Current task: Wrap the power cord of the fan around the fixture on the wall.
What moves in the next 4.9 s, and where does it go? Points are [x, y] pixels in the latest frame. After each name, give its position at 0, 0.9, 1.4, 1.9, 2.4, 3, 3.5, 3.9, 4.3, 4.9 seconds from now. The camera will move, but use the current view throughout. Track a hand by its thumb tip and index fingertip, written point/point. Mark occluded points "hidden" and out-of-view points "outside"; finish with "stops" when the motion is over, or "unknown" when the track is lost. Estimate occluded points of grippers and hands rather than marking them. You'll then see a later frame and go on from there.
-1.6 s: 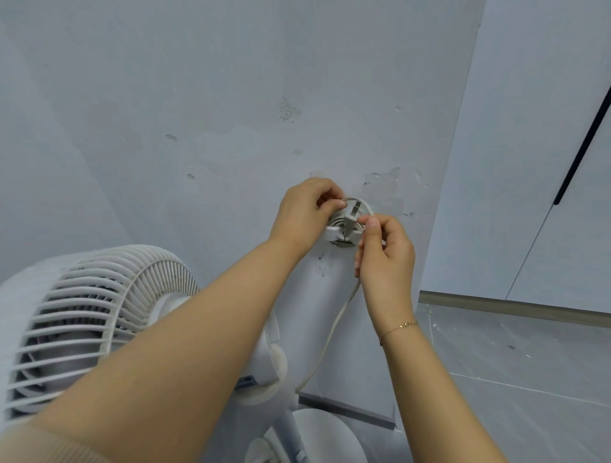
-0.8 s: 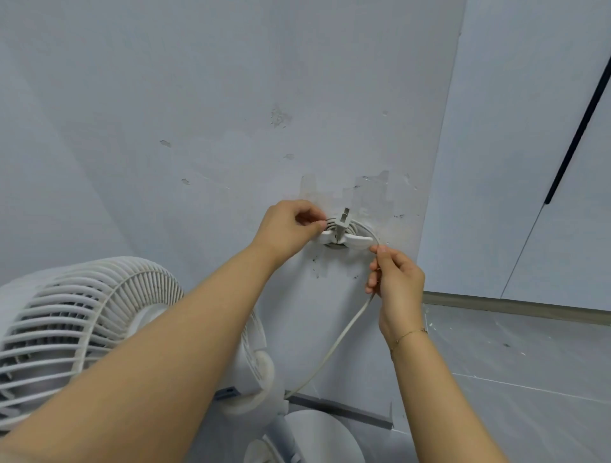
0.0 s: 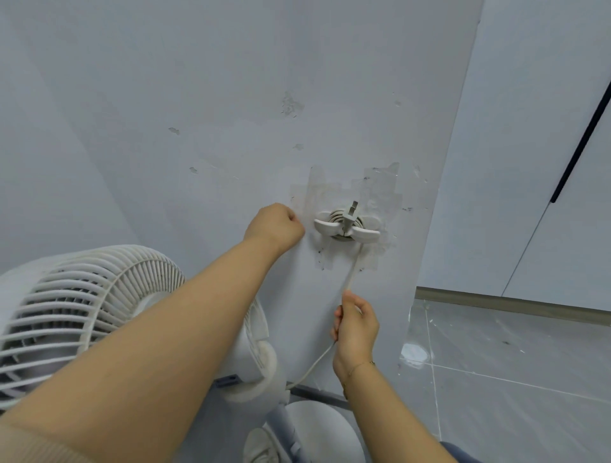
white power cord with plug: [347, 239] [347, 242] [341, 244] [334, 238] [331, 235] [328, 233] [334, 231] [332, 233] [332, 232] [337, 229]
white pedestal fan: [143, 332] [190, 333] [240, 322] stops
left hand: [291, 229]/[296, 235] [307, 256]/[309, 254] [330, 254]/[331, 260] [314, 237]/[319, 239] [315, 232]/[325, 228] [315, 237]/[314, 231] [313, 244]/[312, 237] [306, 243]/[308, 236] [307, 246]/[310, 239] [315, 244]/[305, 236]
right hand: [348, 294]/[341, 297] [348, 282]/[348, 286] [340, 263]/[339, 268] [338, 289]/[325, 293] [330, 279]/[324, 280] [342, 220]/[342, 206] [324, 251]/[331, 245] [325, 252]/[334, 247] [326, 252]/[332, 245] [338, 278]/[328, 244]

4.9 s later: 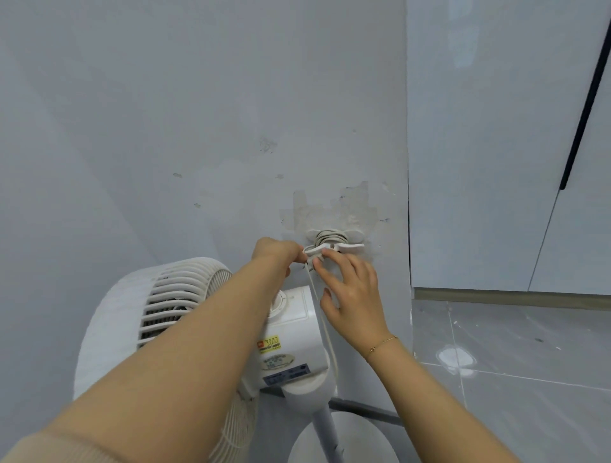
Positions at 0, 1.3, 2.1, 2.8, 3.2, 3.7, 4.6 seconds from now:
white power cord with plug: [325, 244] [326, 243] [328, 242] [328, 240] [327, 242] [331, 240] [339, 250]
white pedestal fan: [205, 346] [221, 343] [220, 340] [220, 340] [220, 340] [220, 340] [289, 328]
left hand: [307, 260]/[299, 253] [303, 263]/[314, 261] [286, 255]/[295, 256] [286, 243]/[305, 246] [293, 244]/[306, 253] [306, 245]/[309, 249] [332, 253]/[337, 243]
right hand: [329, 290]/[316, 259] [329, 277]/[329, 276] [332, 275]/[329, 252] [324, 279]/[324, 253] [329, 291]/[324, 255] [333, 286]/[326, 251] [360, 264]/[355, 253]

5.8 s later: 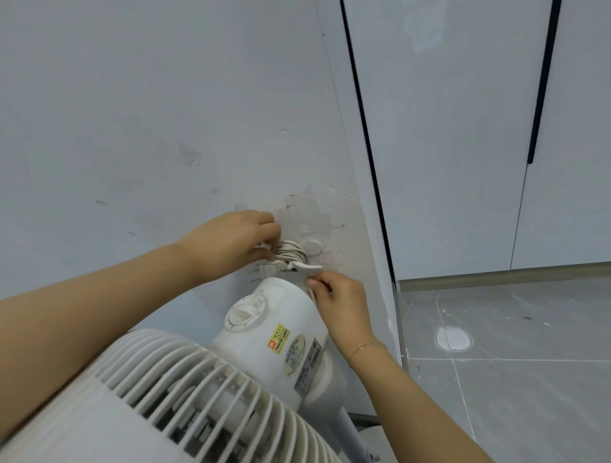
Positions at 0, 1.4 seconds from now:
right hand: [311, 282]/[309, 290] [309, 269]/[320, 285]

